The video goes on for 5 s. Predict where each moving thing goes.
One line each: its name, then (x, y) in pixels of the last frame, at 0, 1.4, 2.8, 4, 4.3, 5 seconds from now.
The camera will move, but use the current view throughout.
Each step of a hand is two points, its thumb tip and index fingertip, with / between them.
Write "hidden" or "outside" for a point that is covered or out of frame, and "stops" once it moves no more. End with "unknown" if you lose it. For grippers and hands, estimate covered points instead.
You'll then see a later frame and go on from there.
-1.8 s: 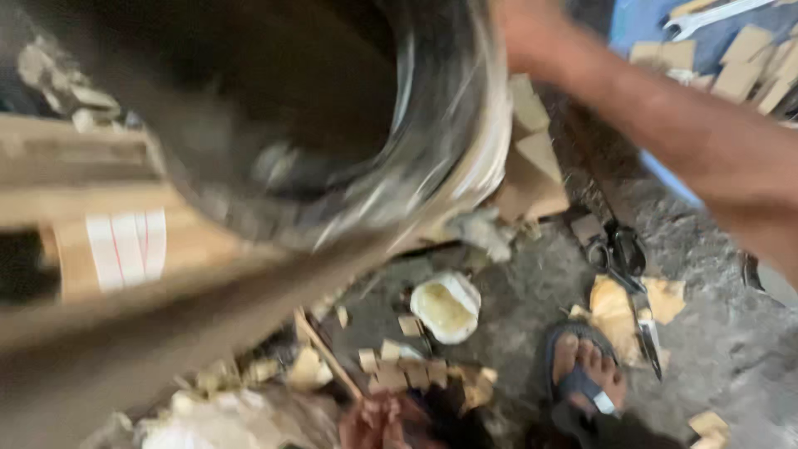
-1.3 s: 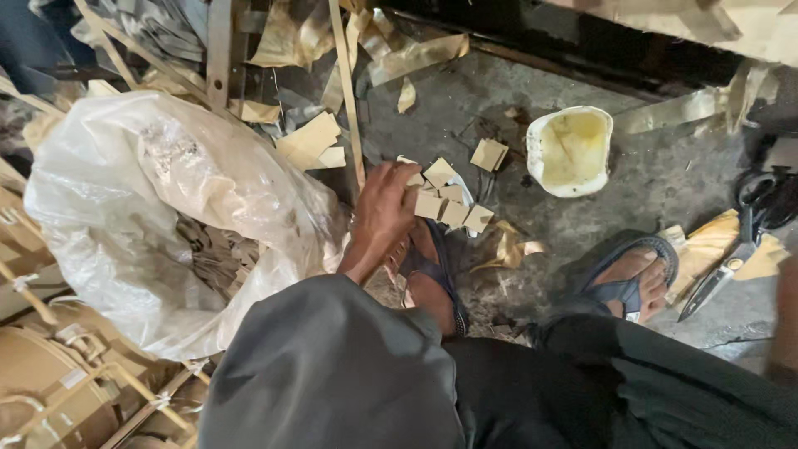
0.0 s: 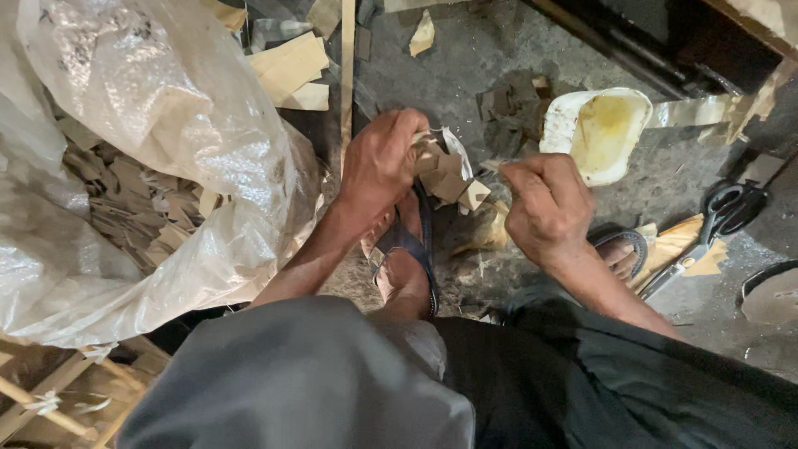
stack of small cardboard squares: (430, 156) (497, 171) (509, 167) (502, 190) (499, 193) (508, 173)
left hand: (425, 151)/(427, 135) (468, 177)/(471, 125) (482, 172)/(475, 146) (499, 207)/(484, 195) (497, 204)/(476, 194) (479, 177)/(481, 134)
right hand: (525, 185)/(503, 169) (514, 180)/(511, 155) (528, 172)/(518, 153) (489, 205)/(509, 168) (490, 207)/(499, 166) (498, 205)/(518, 157)

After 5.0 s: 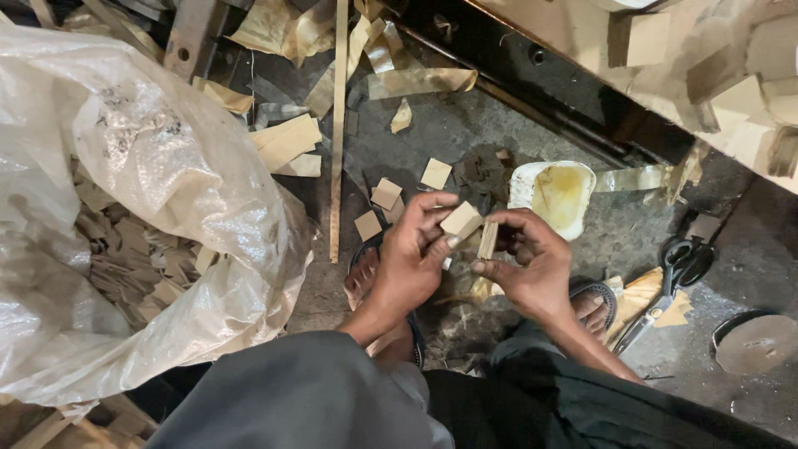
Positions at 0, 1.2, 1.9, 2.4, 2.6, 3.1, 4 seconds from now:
stack of small cardboard squares: (480, 234) (481, 241) (482, 247) (486, 247) (487, 256) (477, 268) (518, 235)
left hand: (455, 238)/(454, 201) (465, 252)/(463, 242) (476, 260)/(463, 245) (478, 263)/(466, 247) (484, 270)/(466, 254) (474, 280)/(456, 261) (535, 234)/(529, 227)
right hand: (474, 263)/(488, 220) (479, 250)/(486, 225) (470, 261)/(486, 231) (475, 260)/(483, 227) (486, 260)/(481, 229) (493, 291)/(479, 249) (561, 246)/(567, 243)

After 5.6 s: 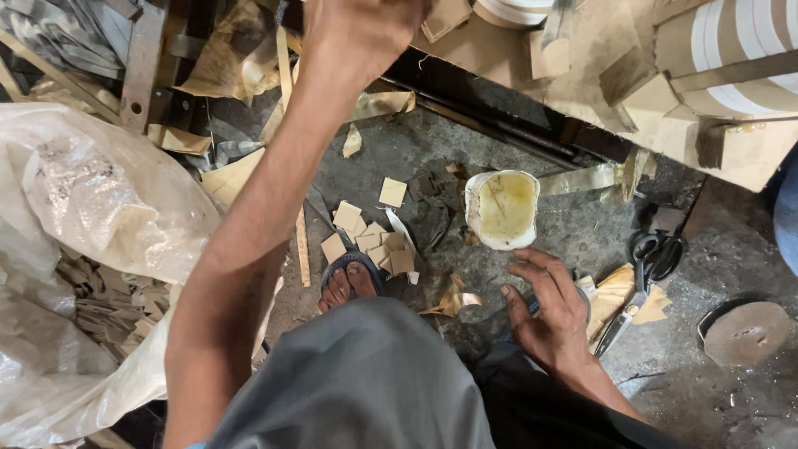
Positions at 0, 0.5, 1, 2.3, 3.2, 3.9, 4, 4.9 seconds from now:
stack of small cardboard squares: (377, 243) (377, 243) (370, 242) (435, 246) (445, 249) (452, 238) (451, 237) (432, 245)
right hand: (511, 291)/(513, 267) (476, 299)/(473, 281) (411, 264)/(382, 221) (440, 245)/(438, 231) (449, 253)/(448, 212) (453, 246)/(453, 222) (452, 247)/(454, 224) (444, 253)/(432, 229)

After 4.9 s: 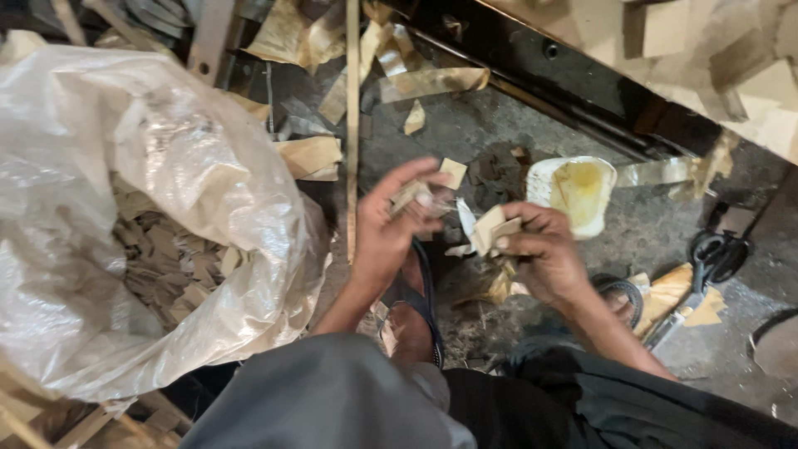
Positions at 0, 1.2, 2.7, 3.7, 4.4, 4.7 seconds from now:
stack of small cardboard squares: (494, 229) (437, 242) (476, 225) (483, 225) (480, 235) (484, 243)
left hand: (428, 198)/(432, 163) (402, 209)/(417, 169) (470, 238)/(468, 199) (467, 234)/(466, 210) (480, 254)/(465, 243) (478, 249)/(475, 237)
right hand: (503, 239)/(493, 214) (462, 251)/(431, 183) (497, 225)/(501, 204) (499, 229)/(506, 208) (485, 254)/(499, 232) (472, 258)/(496, 218)

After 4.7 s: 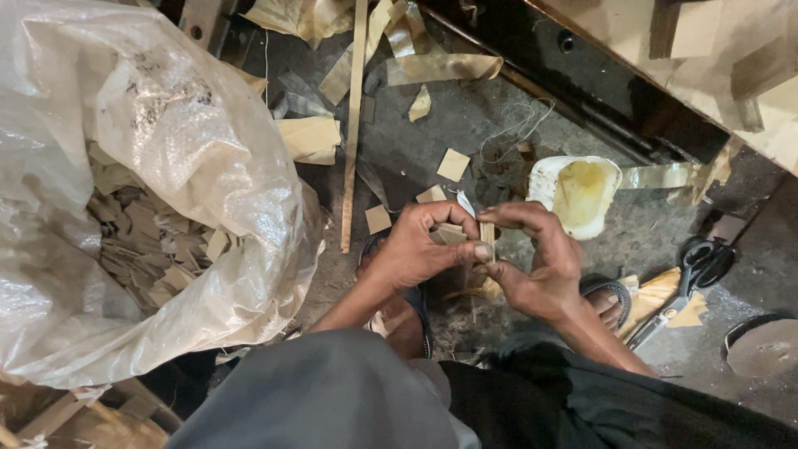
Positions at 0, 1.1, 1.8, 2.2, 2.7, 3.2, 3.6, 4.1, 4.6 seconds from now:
stack of small cardboard squares: (486, 238) (475, 233) (486, 232) (488, 235) (487, 241) (481, 261) (481, 262) (452, 222) (492, 235)
left hand: (479, 244)/(476, 232) (470, 227)/(483, 201) (472, 236)/(469, 231) (483, 247)/(469, 244) (481, 250)/(470, 242) (485, 267)/(466, 259) (482, 282)/(464, 265) (480, 232)/(477, 229) (524, 244)/(523, 233)
right hand: (473, 253)/(502, 214) (489, 258)/(488, 220) (479, 246)/(493, 209) (476, 254)/(487, 209) (474, 261)/(483, 214) (483, 282)/(484, 234) (488, 287)/(483, 245) (599, 230)/(613, 214) (598, 231)/(618, 228)

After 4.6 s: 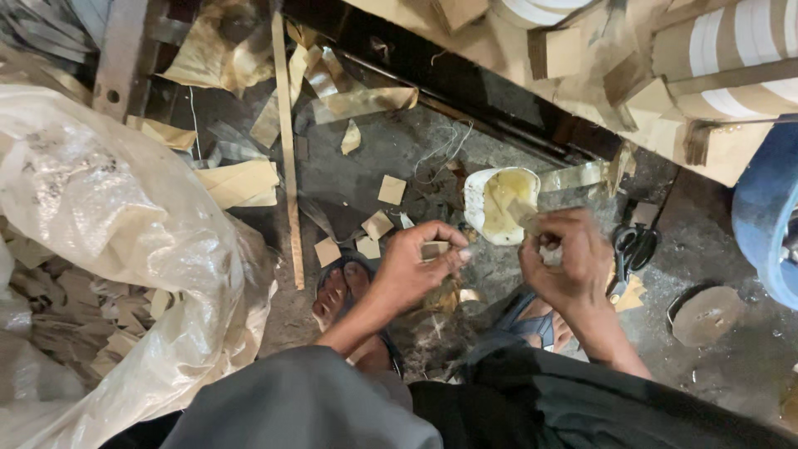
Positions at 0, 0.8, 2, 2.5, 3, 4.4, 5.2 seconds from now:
stack of small cardboard squares: (435, 251) outside hidden hidden hidden hidden hidden
small bunch of cardboard squares: (375, 228) (375, 228) (375, 228) (394, 218) (350, 245) (483, 314) (485, 303)
few small cardboard squares: (327, 251) (327, 251) (333, 254) (329, 256) (331, 261) (363, 213) (449, 293)
left hand: (465, 254)/(463, 244) (406, 215)/(405, 205) (323, 254)/(330, 222) (315, 258)/(319, 221) (326, 275)/(338, 240) (379, 215)/(381, 193) (429, 296)/(438, 279)
right hand: (527, 233)/(541, 228) outside (430, 245)/(413, 223) (408, 228)/(392, 215) (370, 257)/(361, 245) (478, 324)/(475, 314) (488, 313)/(485, 299)

